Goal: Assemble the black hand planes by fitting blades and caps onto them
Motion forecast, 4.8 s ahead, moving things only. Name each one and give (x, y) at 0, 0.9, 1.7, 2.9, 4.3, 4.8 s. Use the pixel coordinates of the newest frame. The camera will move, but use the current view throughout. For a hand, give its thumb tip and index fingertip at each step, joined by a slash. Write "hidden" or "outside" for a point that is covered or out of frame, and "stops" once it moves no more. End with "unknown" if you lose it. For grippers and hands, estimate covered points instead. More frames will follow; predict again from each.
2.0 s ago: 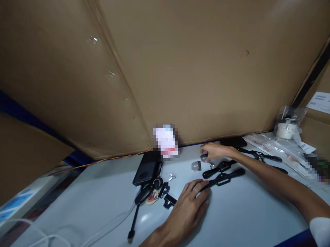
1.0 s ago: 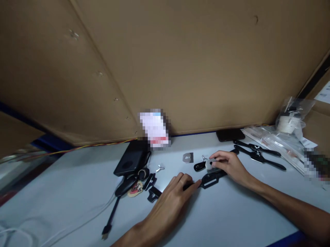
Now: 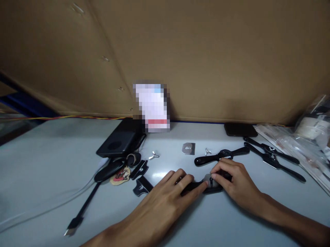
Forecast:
black plane cap: (140, 169) (140, 169) (141, 170) (212, 177) (208, 184) (209, 180)
silver wing screw: (208, 152) (208, 152) (208, 152) (208, 152) (210, 180) (212, 176)
left hand: (179, 196)/(209, 184) (188, 200)/(209, 181) unknown
right hand: (213, 174)/(213, 180) (220, 163)/(214, 164) (145, 175)/(129, 176) (213, 172)/(213, 174) (218, 176)/(217, 182) (219, 176)/(218, 183)

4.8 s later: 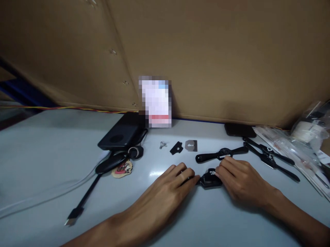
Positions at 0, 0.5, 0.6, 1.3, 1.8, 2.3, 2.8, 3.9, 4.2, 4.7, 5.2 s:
black plane cap: (210, 176) (210, 178) (208, 178) (209, 182) (209, 189) (207, 192) (207, 189) (211, 187) (208, 186) (207, 184) (206, 183)
silver wing screw: (213, 172) (212, 173) (211, 173) hidden hidden (211, 189) hidden (214, 183) (212, 183) (210, 182) (206, 182)
black two-handled plane body: (211, 181) (211, 183) (211, 183) (214, 186) (211, 193) (209, 196) (208, 195) (211, 193) (209, 192) (208, 190) (207, 190)
left hand: (186, 184)/(202, 182) (182, 187)/(203, 180) (182, 187)/(203, 180) (186, 193)/(203, 180) (193, 202)/(197, 192) (196, 202)/(193, 198) (194, 199)/(190, 202) (194, 193)/(197, 198) (194, 191)/(204, 187) (196, 189)/(202, 188) (195, 191)/(200, 189)
right hand: (220, 172)/(218, 180) (222, 173)/(218, 182) (221, 173)/(215, 180) (217, 175)/(207, 175) (213, 180)/(211, 187) (211, 191)/(203, 188) (211, 183)/(214, 196) (210, 176)/(217, 188) (214, 184)/(214, 188) (211, 185)/(206, 185) (212, 181)/(205, 183)

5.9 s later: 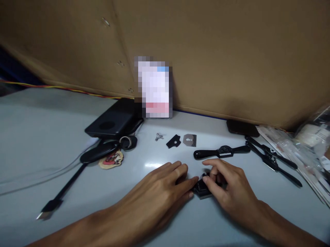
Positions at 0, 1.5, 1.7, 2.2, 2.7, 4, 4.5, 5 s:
silver wing screw: (206, 176) (209, 179) (207, 180) (210, 182) (209, 179) (205, 180) (208, 180) (207, 182)
left hand: (190, 189)/(198, 188) (190, 191)/(195, 190) (190, 189)/(195, 189) (189, 189)/(199, 189) (191, 188)/(197, 189) (193, 190)/(203, 185) stops
right hand: (208, 175)/(201, 171) (208, 182)/(205, 178) (207, 177)/(212, 185) (212, 185)/(205, 173) (210, 182)/(203, 176) (209, 180)/(205, 182) (210, 183)/(201, 177) (212, 187)/(199, 180)

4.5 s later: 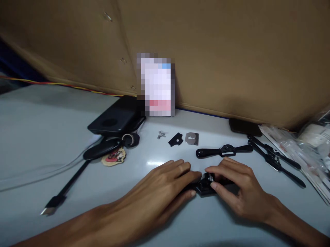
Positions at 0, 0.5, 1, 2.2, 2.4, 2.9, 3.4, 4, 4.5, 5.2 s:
right hand: (212, 181)/(204, 176) (214, 186)/(201, 178) (217, 186)/(201, 176) (213, 183)/(211, 175) (213, 180)/(212, 179) (212, 176)/(212, 178) (215, 177)/(215, 181) (211, 183)/(219, 194) (219, 178)/(214, 185) (215, 175)/(224, 196)

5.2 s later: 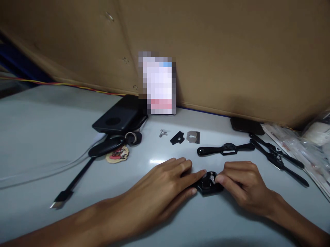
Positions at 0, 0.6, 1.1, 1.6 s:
right hand: (216, 173)/(225, 194) (214, 183)/(214, 193) (217, 180)/(216, 189) (215, 186)/(207, 168)

